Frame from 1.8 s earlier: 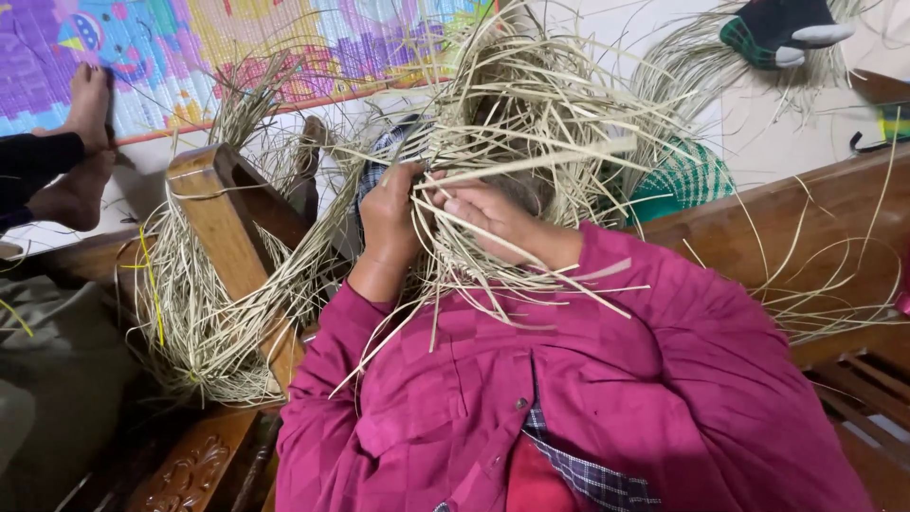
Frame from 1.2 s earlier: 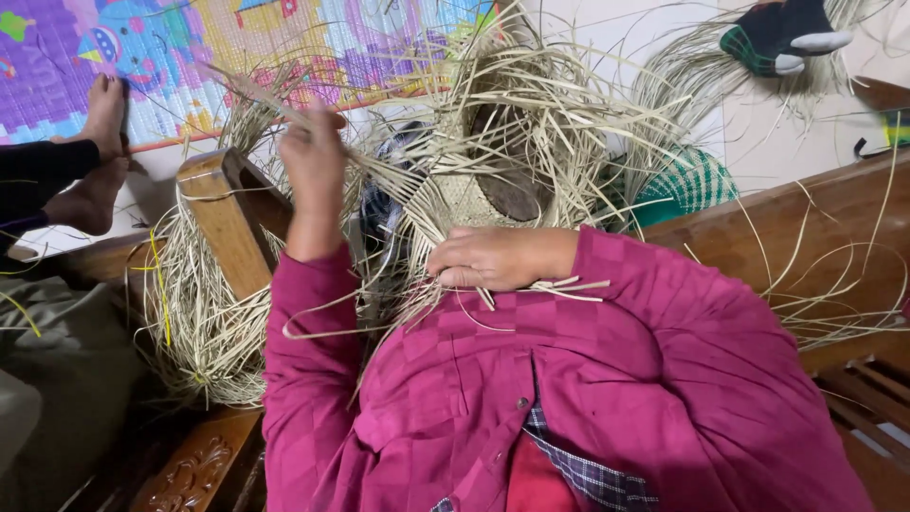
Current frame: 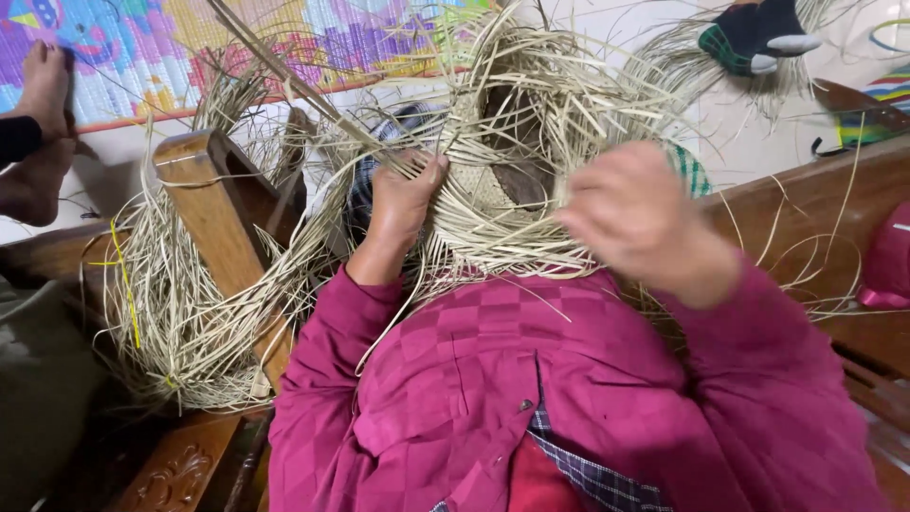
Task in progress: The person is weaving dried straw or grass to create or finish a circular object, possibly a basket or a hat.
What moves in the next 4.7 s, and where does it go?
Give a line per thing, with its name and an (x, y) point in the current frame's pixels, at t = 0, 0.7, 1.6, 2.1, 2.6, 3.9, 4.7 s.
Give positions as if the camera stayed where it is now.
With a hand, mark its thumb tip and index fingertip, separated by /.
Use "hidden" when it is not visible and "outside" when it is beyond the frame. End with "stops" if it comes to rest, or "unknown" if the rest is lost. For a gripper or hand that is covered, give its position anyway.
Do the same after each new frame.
left hand: (444, 156)/(437, 160) (443, 156)/(446, 163) (467, 163)/(444, 159) (440, 161)/(445, 174) (432, 191)/(421, 201) (419, 208)/(421, 209) (423, 216)/(418, 229)
right hand: (551, 212)/(577, 216) (471, 171)/(479, 170) (471, 158)/(460, 144) (408, 229)/(421, 231) (385, 310)/(376, 307) (479, 222)/(474, 187) (414, 198)/(413, 202)

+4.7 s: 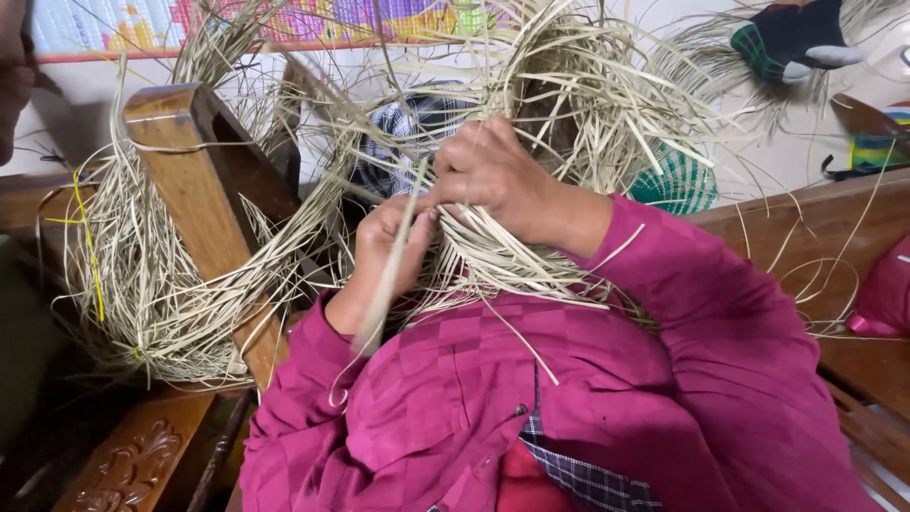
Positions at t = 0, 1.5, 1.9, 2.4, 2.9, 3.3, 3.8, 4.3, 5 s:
partly woven straw hat: (523, 174) (552, 161) (553, 157) (546, 158) (541, 160) (546, 164) (540, 158) stops
left hand: (437, 214)/(431, 228) (436, 193)/(431, 205) (437, 191)/(432, 195) (434, 193)/(438, 206) (440, 187)/(443, 194) (444, 185)/(434, 182) (441, 181)/(439, 192) (446, 166)/(445, 185) (450, 171)/(448, 177)
right hand: (436, 201)/(431, 202) (445, 185)/(455, 192) (439, 174)/(453, 174) (433, 186)/(447, 177) (446, 178)/(446, 178) (428, 165)/(444, 172) (452, 173)/(461, 171) (459, 183)/(460, 182) (458, 157)/(454, 159)

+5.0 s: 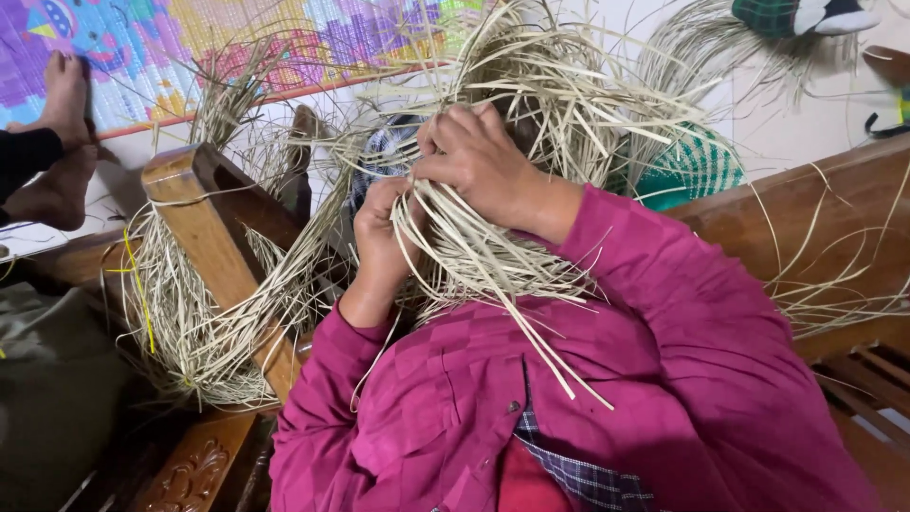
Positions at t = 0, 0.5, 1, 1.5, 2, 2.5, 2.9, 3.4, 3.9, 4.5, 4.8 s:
left hand: (420, 189)/(420, 194) (418, 188)/(413, 200) (427, 182)/(428, 192) (435, 183)/(437, 155) (424, 171)/(427, 186) (429, 177)/(423, 201) (430, 169)/(433, 172) (439, 166)/(432, 186) (436, 173)/(402, 205) (431, 171)/(418, 183) (428, 169)/(411, 190)
right hand: (424, 175)/(421, 178) (408, 198)/(411, 180) (431, 192)/(440, 184) (409, 170)/(422, 150) (443, 177)/(442, 157) (327, 105)/(336, 108) (453, 178)/(447, 177) (454, 194)/(465, 192) (451, 134)/(462, 130) stops

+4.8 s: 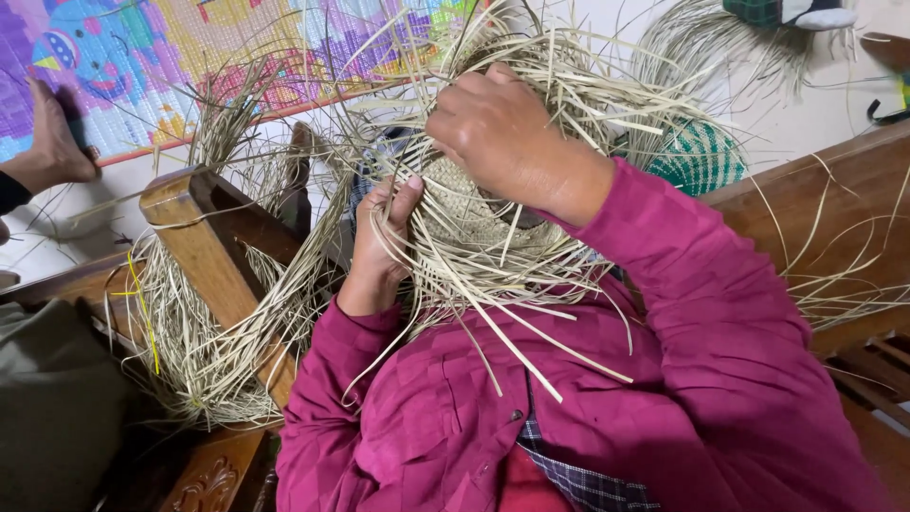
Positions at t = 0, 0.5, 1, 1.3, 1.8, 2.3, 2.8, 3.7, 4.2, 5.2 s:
partly woven straw hat: (500, 182) (513, 173) (508, 162) (521, 162) (517, 162) (523, 159) (506, 162) (511, 168) stops
left hand: (421, 179)/(404, 201) (418, 171)/(404, 192) (312, 119)/(329, 140) (350, 173)/(351, 180) (424, 155)/(413, 177) (401, 145)/(390, 181) (399, 177)/(405, 196) (351, 202)/(362, 197) (260, 226)/(276, 222) (398, 370)/(419, 321)
right hand: (443, 137)/(453, 137) (444, 143)/(437, 124) (478, 269)/(454, 274) (494, 267)/(458, 269) (554, 273)/(522, 281) (760, 156)/(748, 167) (661, 208)/(657, 204) (722, 218)/(712, 215) (629, 284)/(642, 280) (762, 294)/(743, 292)

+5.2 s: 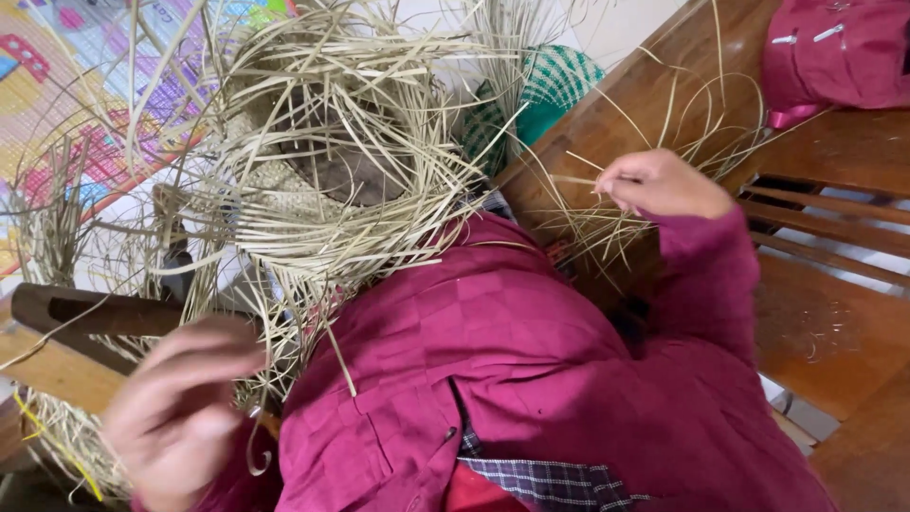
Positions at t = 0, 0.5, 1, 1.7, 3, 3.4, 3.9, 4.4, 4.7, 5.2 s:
partly woven straw hat: (341, 159) (341, 159) (341, 159) (341, 159) (341, 159) (341, 159) (329, 161) (332, 162) (331, 170) (332, 176)
single straw strand: (576, 181) (400, 255) (389, 218) (229, 373) (170, 336) (172, 318) (290, 216) (285, 257) (247, 230) (238, 234)
left hand: (233, 419)/(251, 360) (394, 257)/(388, 254) (312, 380)/(309, 398) outside (82, 420)/(108, 437) (137, 388)/(160, 388) (226, 318)/(235, 323) (234, 275)/(246, 277) (241, 276)/(253, 277) (240, 306)/(251, 312)
right hand: (610, 193)/(597, 196) (405, 258)/(428, 258) (467, 61)/(469, 91) outside unknown

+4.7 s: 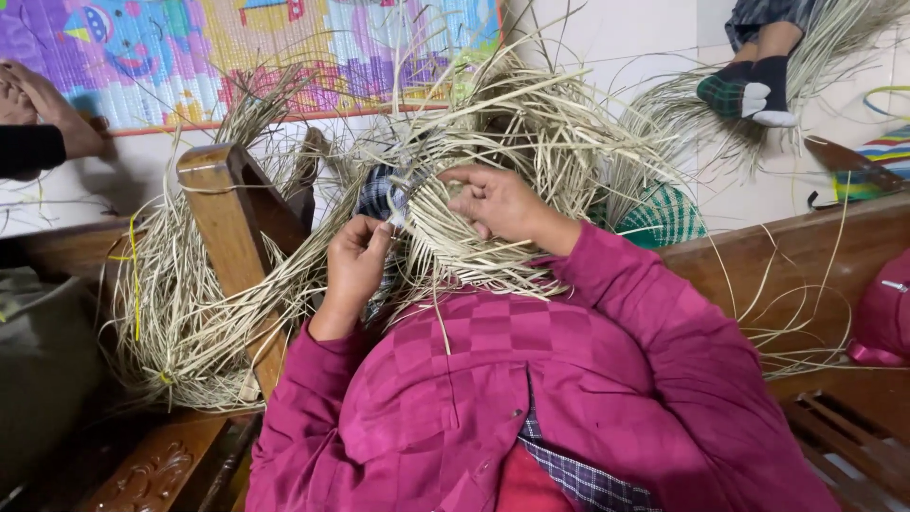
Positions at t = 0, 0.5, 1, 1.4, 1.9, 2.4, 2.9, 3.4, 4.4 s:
single straw strand: (415, 196) (409, 196) (426, 178) (426, 169) (432, 181) hidden hidden hidden hidden
left hand: (384, 227)/(391, 233) (372, 249)/(377, 257) (333, 297)/(335, 279) (401, 234)/(391, 225) (308, 304)/(316, 323) (318, 269)/(286, 237) (421, 186)/(414, 195) (422, 183)/(414, 194) (426, 184)/(420, 189)
right hand: (452, 205)/(443, 174) (429, 171)/(428, 164) (431, 171)/(424, 163) (434, 174)/(427, 164) (428, 170)/(423, 162) (425, 178)/(420, 170) (427, 177)/(423, 173) (575, 77)/(582, 104) (464, 174)/(445, 163)

